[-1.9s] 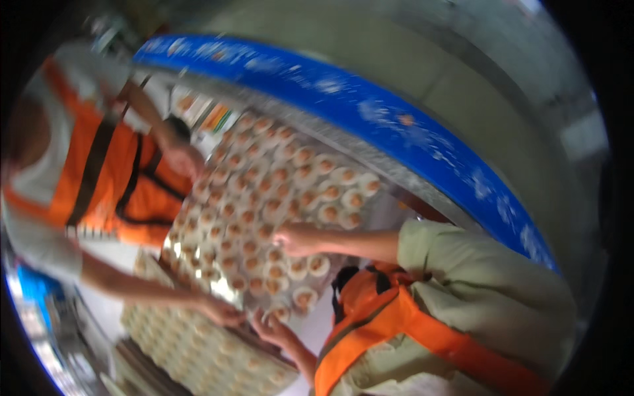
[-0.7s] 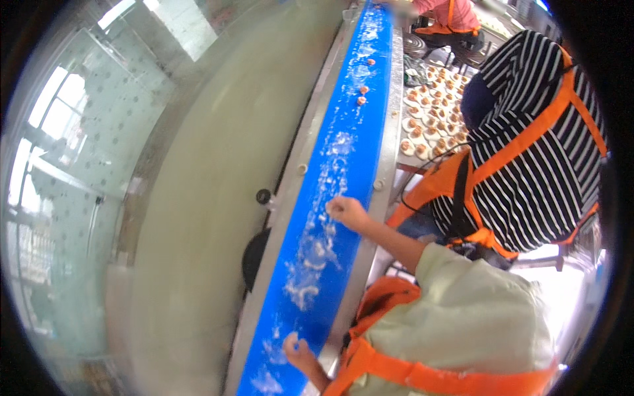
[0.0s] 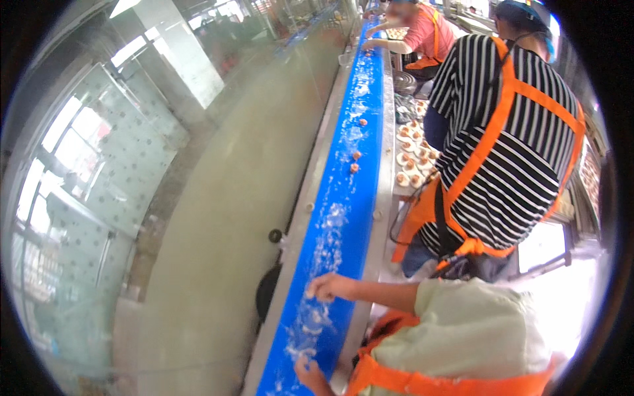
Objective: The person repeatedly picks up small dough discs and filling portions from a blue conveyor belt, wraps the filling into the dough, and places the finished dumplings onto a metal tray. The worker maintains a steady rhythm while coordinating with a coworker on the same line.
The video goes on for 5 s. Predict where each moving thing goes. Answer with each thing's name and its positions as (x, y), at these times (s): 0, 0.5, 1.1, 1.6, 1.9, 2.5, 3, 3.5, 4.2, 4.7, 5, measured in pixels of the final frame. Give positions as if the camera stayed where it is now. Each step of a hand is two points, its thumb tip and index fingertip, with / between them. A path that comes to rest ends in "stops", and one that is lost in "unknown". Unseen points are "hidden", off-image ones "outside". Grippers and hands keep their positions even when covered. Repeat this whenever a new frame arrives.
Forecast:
left hand: (312, 362)/(304, 358) (330, 394)/(322, 390) outside outside/(330, 395) (327, 389)/(326, 386) (325, 378)/(323, 376) (330, 372)/(323, 369) (326, 378)/(326, 375) (331, 380)/(330, 378) (326, 375)/(322, 372) (330, 369)/(330, 367)
right hand: (319, 297)/(312, 296) (329, 342)/(321, 345) (335, 358)/(331, 359) (328, 318)/(331, 313) (325, 301)/(328, 296) (314, 284)/(324, 285) (315, 279)/(317, 282) (315, 277)/(321, 279) (321, 277)/(322, 270) (308, 310)/(317, 313) (316, 301)/(326, 300)

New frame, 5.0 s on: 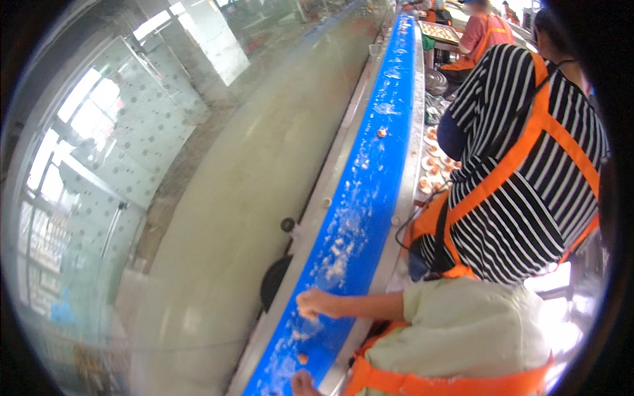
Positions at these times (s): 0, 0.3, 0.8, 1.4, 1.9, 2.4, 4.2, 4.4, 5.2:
left hand: (303, 376)/(304, 374) (303, 375)/(305, 374) (304, 378)/(304, 376) (307, 371)/(307, 369) (318, 362)/(316, 361) (327, 351)/(325, 348) (324, 337)/(322, 334) (323, 340)/(321, 337) (319, 350)/(317, 347)
right hand: (297, 308)/(308, 309) (304, 303)/(289, 296) (306, 291)/(293, 287) (311, 280)/(302, 268) (321, 277)/(312, 271) (344, 250)/(345, 255) (345, 266)/(346, 265) (342, 272)/(344, 269) (315, 276)/(315, 269)

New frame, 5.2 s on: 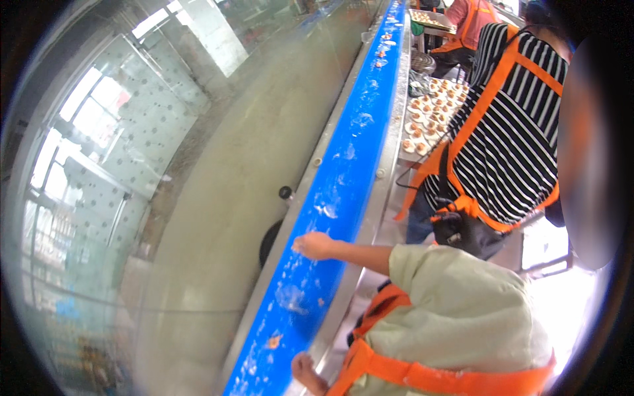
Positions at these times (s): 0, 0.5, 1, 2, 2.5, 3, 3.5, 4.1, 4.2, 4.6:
round white dough disc: hidden hidden hidden (417, 79) (417, 79) (417, 79) (417, 79) (400, 111) (399, 114) (384, 130)
left hand: (304, 358)/(302, 354) (317, 358)/(313, 356) (330, 358)/(324, 351) (335, 355)/(330, 353) (334, 326)/(330, 325) (341, 304)/(338, 303) (338, 290)/(339, 291) (335, 284)/(336, 285) (336, 282)/(336, 283) (343, 254)/(343, 254)
right hand: (298, 255)/(297, 248) (320, 257)/(318, 256) (316, 275)/(317, 268) (331, 252)/(333, 252) (326, 227)/(318, 223) (325, 212)/(318, 209) (348, 143)/(347, 143) (406, 119)/(410, 121) (404, 121)/(409, 123) (388, 146)/(387, 143)

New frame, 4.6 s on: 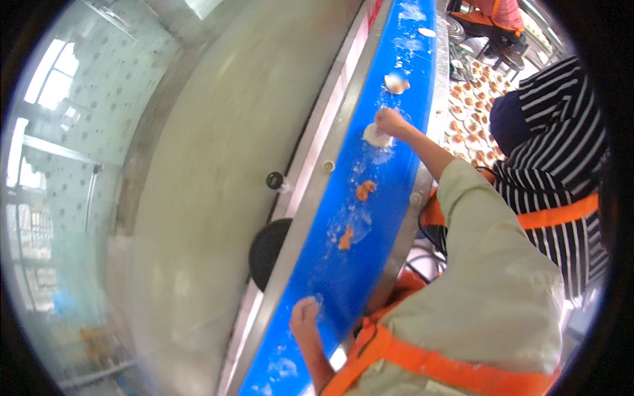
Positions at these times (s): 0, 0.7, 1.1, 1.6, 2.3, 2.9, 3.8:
round white dough disc: (376, 136) (300, 294) (303, 309) (307, 309) (306, 296) (318, 302) outside
round white dough disc: (394, 82) (375, 126) (369, 140) (361, 139) (380, 151) (381, 162) (334, 200)
round white dough disc: (427, 32) (427, 32) (427, 32) (427, 32) (396, 114) (370, 163) (325, 305)
left hand: (311, 305)/(312, 300) (310, 290)/(304, 278) (312, 313)/(307, 300) (312, 315)/(305, 300) (304, 307)/(308, 301) (321, 314)/(321, 315) outside
right hand: (378, 132)/(377, 125) (354, 118)/(353, 116) (369, 140)/(366, 132) (358, 136)/(353, 130) (402, 111)/(401, 103) (386, 156)/(374, 148) (332, 218)/(322, 213)

